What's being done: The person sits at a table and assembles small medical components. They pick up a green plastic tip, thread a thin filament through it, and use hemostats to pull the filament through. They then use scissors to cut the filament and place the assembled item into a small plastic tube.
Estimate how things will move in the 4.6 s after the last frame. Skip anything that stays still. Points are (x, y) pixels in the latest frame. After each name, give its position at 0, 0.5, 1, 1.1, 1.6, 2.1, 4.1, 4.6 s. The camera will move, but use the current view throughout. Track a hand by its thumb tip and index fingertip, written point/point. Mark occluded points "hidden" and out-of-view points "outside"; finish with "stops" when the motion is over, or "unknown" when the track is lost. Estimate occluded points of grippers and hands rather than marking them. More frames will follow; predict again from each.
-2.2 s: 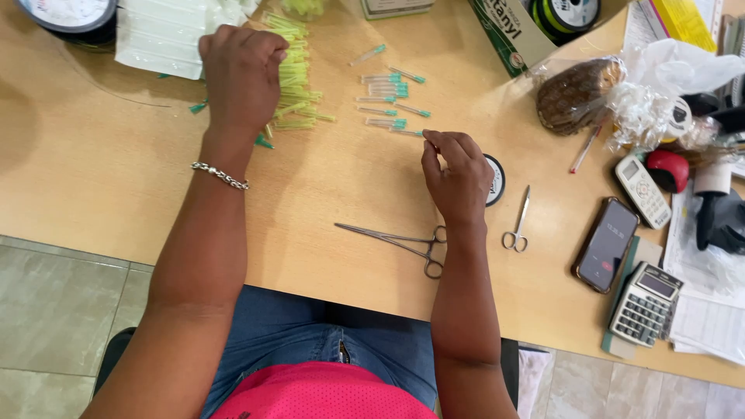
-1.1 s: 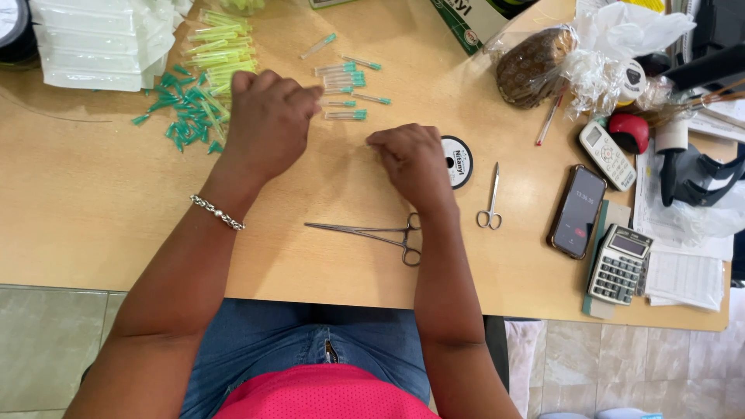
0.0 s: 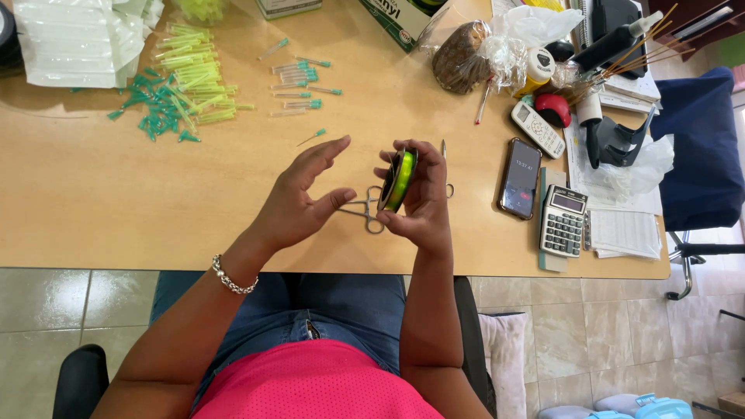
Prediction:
black spool of yellow-green filament: (398, 180) (403, 203) (384, 185) (382, 186) (380, 180) (378, 211) (364, 206) (377, 199)
left hand: (353, 194)/(347, 140) (353, 219)/(343, 153) (359, 210)/(366, 186) (353, 210)/(364, 190) (338, 185)/(352, 185) (334, 192)/(341, 190) unknown
right hand: (373, 219)/(413, 143) (412, 248)/(404, 161) (392, 199)/(414, 156) (386, 198)/(403, 171) (376, 197)/(402, 164) (370, 201)/(375, 185) (360, 189)/(357, 185) (372, 178)/(370, 177)

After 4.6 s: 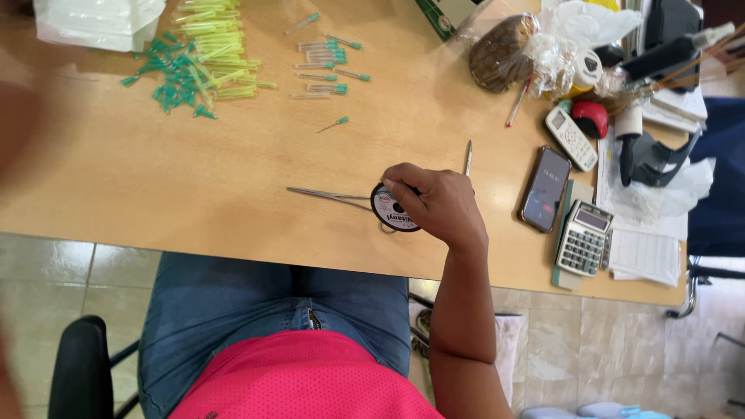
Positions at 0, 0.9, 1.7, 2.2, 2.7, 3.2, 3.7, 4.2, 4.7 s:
black spool of yellow-green filament: (396, 206) (412, 143) stops
small steel scissors: (468, 163) (468, 163) (468, 169) (392, 164) (453, 155) (445, 155) stops
needle tip with green plastic hub: (338, 122) (338, 122) (338, 122) (338, 122) (338, 122) (338, 122) (338, 122) (341, 115) (306, 50)
left hand: (179, 87)/(142, 27) (381, 136)/(377, 135) (374, 130)/(371, 131) (374, 129)/(370, 131) (368, 109)/(371, 113) (376, 126)/(376, 135) (337, 107)/(339, 100) (332, 111)/(332, 115) (308, 56)/(307, 40)
right hand: (392, 182)/(389, 180) (413, 118)/(421, 121) (465, 192)/(470, 189) (396, 148)/(383, 176) (429, 176)/(438, 171) (414, 159)/(422, 148) (449, 123)/(452, 120) (595, 87)/(591, 92) (360, 77)/(359, 77)

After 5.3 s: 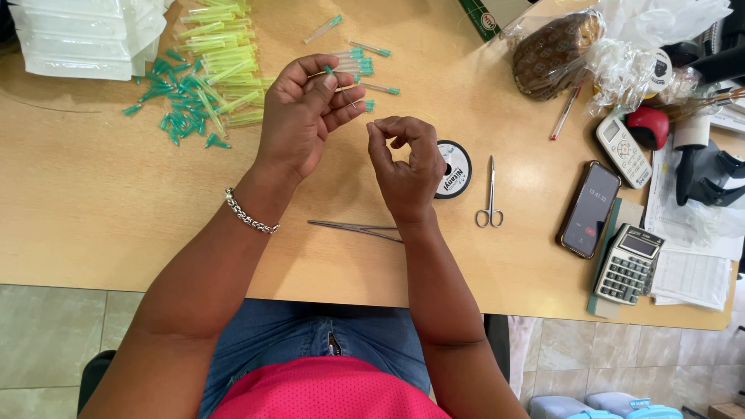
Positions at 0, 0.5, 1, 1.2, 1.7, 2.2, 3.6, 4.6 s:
needle tip with green plastic hub: (331, 71) (337, 76) (343, 81) (332, 73) (343, 80) (338, 76) (390, 145) (390, 150)
left hand: (333, 77)/(336, 64) (339, 82)/(343, 69) (345, 86)/(350, 74) (334, 78)/(337, 65) (344, 86)/(342, 61) (340, 81)/(335, 58) (388, 150)/(393, 142) (386, 151)/(392, 143)
right hand: (376, 127)/(389, 132) (372, 128)/(386, 134) (365, 126)/(386, 124) (366, 132)/(388, 115) (369, 129)/(390, 121) (365, 134)/(390, 118) (399, 126)/(401, 123) (394, 133)/(399, 131)

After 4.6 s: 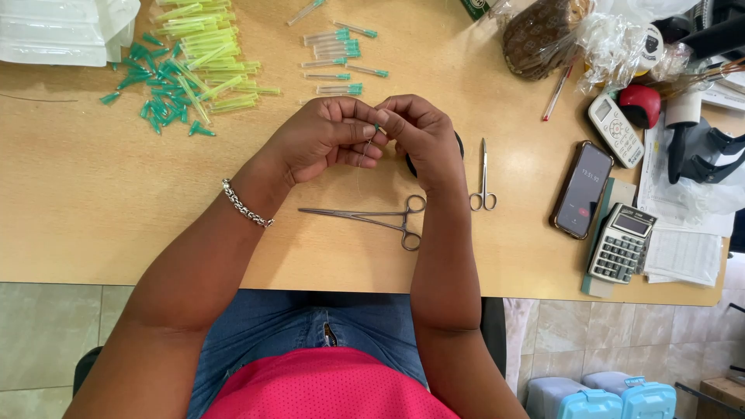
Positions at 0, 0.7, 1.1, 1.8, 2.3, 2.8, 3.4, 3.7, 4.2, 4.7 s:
needle tip with green plastic hub: (378, 130) (377, 126) (377, 125) (377, 127) (355, 83) (341, 103) (321, 98) (319, 96) stops
thin strand of yellow-green filament: hidden (455, 93) (471, 97) (471, 105) (369, 127) (358, 115) (282, 39) (277, 43) (281, 45) (274, 45)
left hand: (374, 131)/(380, 122) (374, 131)/(381, 122) (374, 131)/(381, 122) (375, 133)/(383, 124) (356, 90)/(357, 79) (350, 109)/(344, 96) (311, 93)/(305, 90) (309, 93)/(304, 90) (312, 96)/(304, 92) (307, 89)/(301, 88)
right hand: (382, 112)/(387, 111) (397, 100)/(396, 97) (391, 106)/(389, 107) (397, 101)/(395, 102) (386, 108)/(379, 113) (363, 123)/(366, 122) (412, 244)/(403, 215) (472, 237)/(477, 216) (420, 246)/(406, 215) (413, 252)/(415, 227)

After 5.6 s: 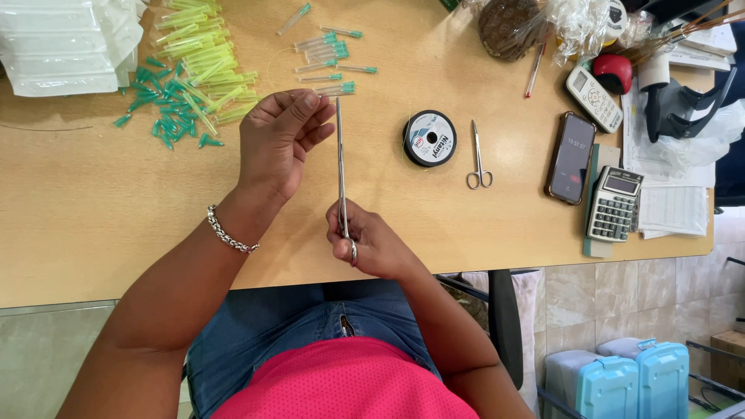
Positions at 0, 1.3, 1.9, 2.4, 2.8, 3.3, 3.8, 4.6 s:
needle tip with green plastic hub: (324, 98) (336, 108) (338, 108) (338, 109) (337, 109) (339, 109) (338, 116) (318, 90)
left hand: (317, 96)/(311, 100) (332, 108)/(331, 114) (334, 109)/(334, 113) (334, 109)/(332, 115) (332, 108)/(330, 116) (334, 108)/(332, 117) (335, 113)/(336, 118) (312, 92)/(318, 94)
right hand: (332, 247)/(329, 231) (331, 228)/(339, 226) (329, 226)/(341, 226) (331, 226)/(341, 225) (332, 228)/(343, 225) (331, 227)/(343, 227) (338, 237)/(338, 238) (353, 252)/(369, 219)

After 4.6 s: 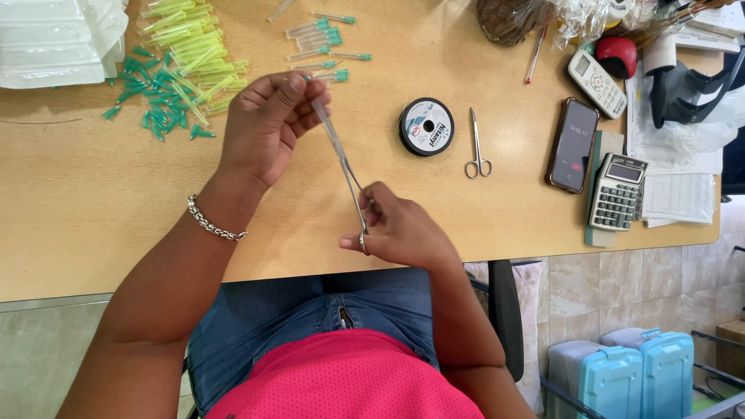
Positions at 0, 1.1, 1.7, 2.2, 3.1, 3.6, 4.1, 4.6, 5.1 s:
long steel hemostat: (343, 165) (342, 198) stops
needle tip with green plastic hub: (307, 78) (336, 95) (318, 76) (259, 107) (130, 174) stops
left hand: (302, 80)/(309, 82) (328, 102)/(334, 108) (290, 74)/(290, 85) outside (277, 83)/(264, 77) (130, 182)/(88, 174) (315, 137)/(303, 131) (341, 125)/(335, 135) (337, 112)/(336, 109)
right hand: (348, 244)/(364, 211) (337, 106)/(340, 95) (512, 56)/(515, 54) (558, 65)/(556, 70) (361, 108)/(367, 109) (358, 112)/(360, 113) (350, 120)/(359, 123) (352, 122)/(363, 127) (366, 115)/(369, 110)

